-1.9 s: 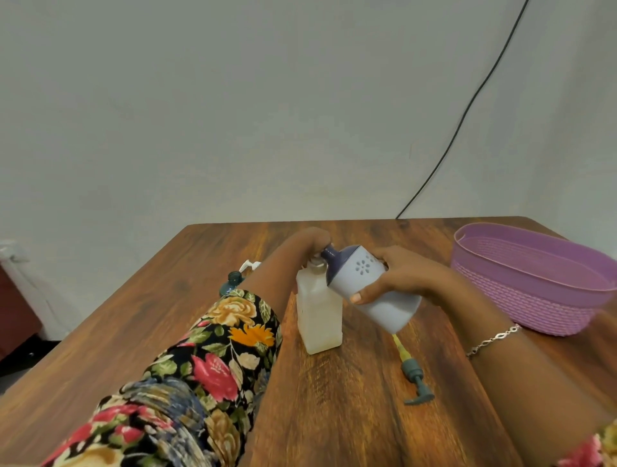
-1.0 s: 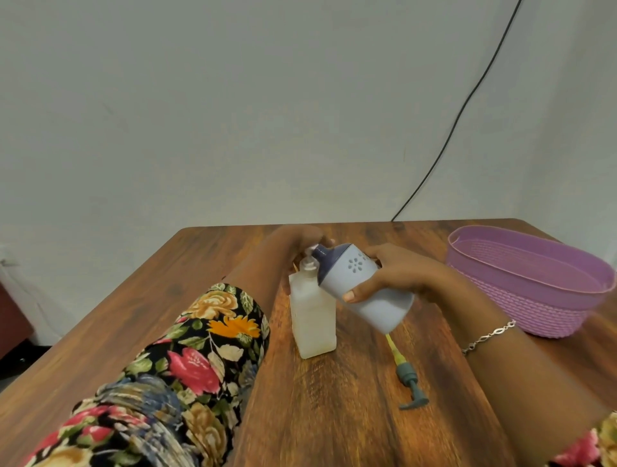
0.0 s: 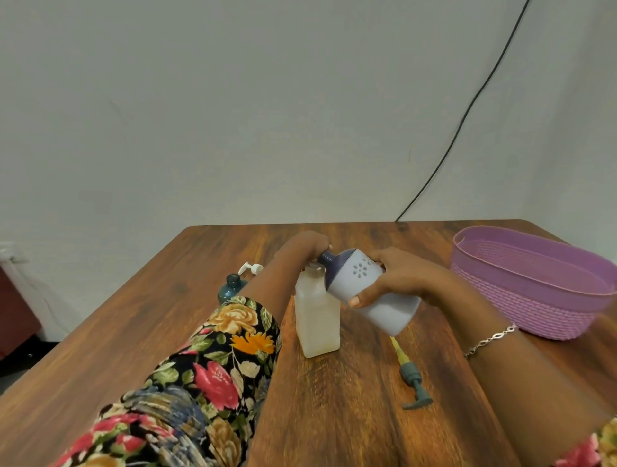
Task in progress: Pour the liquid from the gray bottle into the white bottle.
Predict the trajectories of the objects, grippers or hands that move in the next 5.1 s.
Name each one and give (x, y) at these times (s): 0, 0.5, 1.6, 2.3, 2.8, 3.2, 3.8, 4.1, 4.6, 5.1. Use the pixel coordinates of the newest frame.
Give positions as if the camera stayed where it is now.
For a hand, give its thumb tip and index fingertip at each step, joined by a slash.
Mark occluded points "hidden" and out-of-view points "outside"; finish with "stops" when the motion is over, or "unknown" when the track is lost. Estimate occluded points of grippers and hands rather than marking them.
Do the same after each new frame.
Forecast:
left hand: (327, 248)/(326, 253) (329, 244)/(322, 251) (340, 235)/(319, 258) (333, 236)/(317, 252) (334, 228)/(319, 259) (336, 224)/(316, 256) (333, 235)/(314, 260) (325, 241)/(316, 254) (340, 232)/(321, 257) (340, 230)/(326, 263)

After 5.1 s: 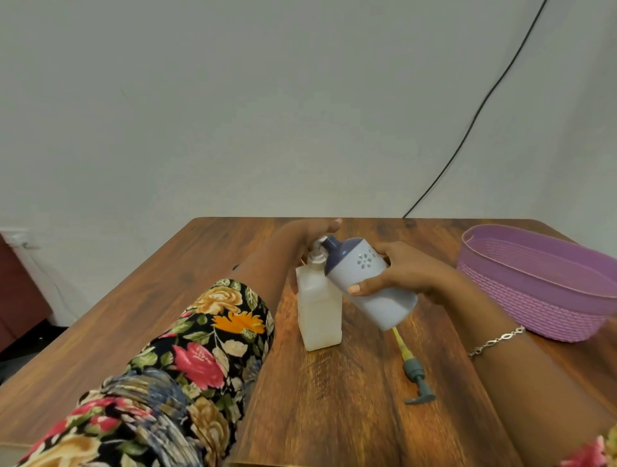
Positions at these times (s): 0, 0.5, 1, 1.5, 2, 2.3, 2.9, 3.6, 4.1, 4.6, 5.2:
left hand: (346, 223)/(330, 256) (342, 239)/(336, 253) (337, 253)/(334, 255) (335, 255)/(333, 261) (335, 256)/(330, 264) (347, 243)/(331, 259) (348, 235)/(335, 257) (343, 250)/(336, 259) (346, 246)/(337, 261) (356, 234)/(334, 258) (348, 223)/(330, 246)

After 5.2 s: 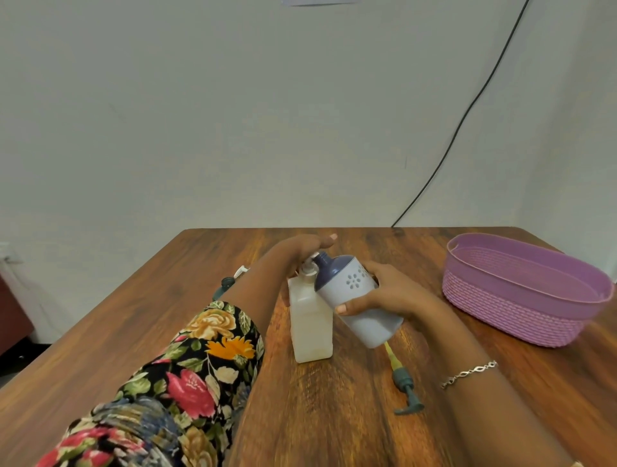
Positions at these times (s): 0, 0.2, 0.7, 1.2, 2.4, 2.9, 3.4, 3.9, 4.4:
left hand: (336, 235)/(319, 257) (329, 256)/(322, 261) (332, 244)/(322, 260) (336, 244)/(324, 261) (329, 251)/(324, 263) (332, 253)/(326, 263) (337, 250)/(326, 262) (339, 246)/(324, 263) (340, 243)/(323, 263)

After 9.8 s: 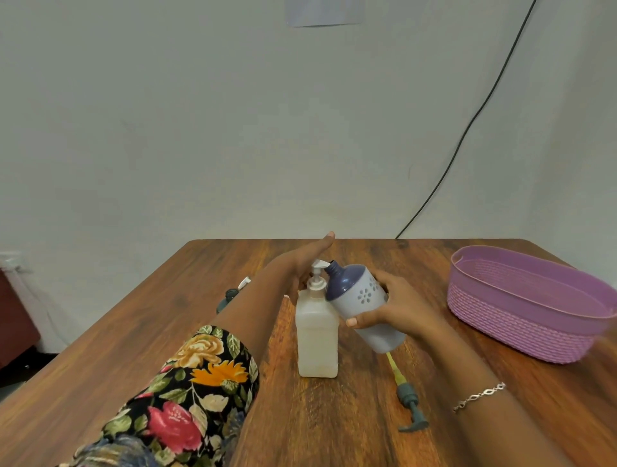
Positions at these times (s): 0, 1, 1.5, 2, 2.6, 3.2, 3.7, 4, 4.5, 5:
gray bottle with purple top: (364, 306) (363, 309) (365, 312) (366, 313) (364, 313) (365, 313) (364, 312) (366, 314) stops
left hand: (336, 233)/(327, 276) (335, 233)/(311, 262) (336, 255)/(318, 264) (325, 266)/(325, 275) (342, 256)/(318, 274) (341, 261)/(323, 277) (341, 261)/(324, 274) (332, 265)/(325, 278) (336, 261)/(325, 273) (338, 272)/(328, 279)
right hand: (346, 321)/(351, 274) (346, 326)/(358, 273) (350, 330)/(361, 275) (347, 332)/(360, 278) (347, 333)/(360, 275) (347, 334)/(359, 275) (347, 334)/(359, 275) (350, 336)/(361, 276) stops

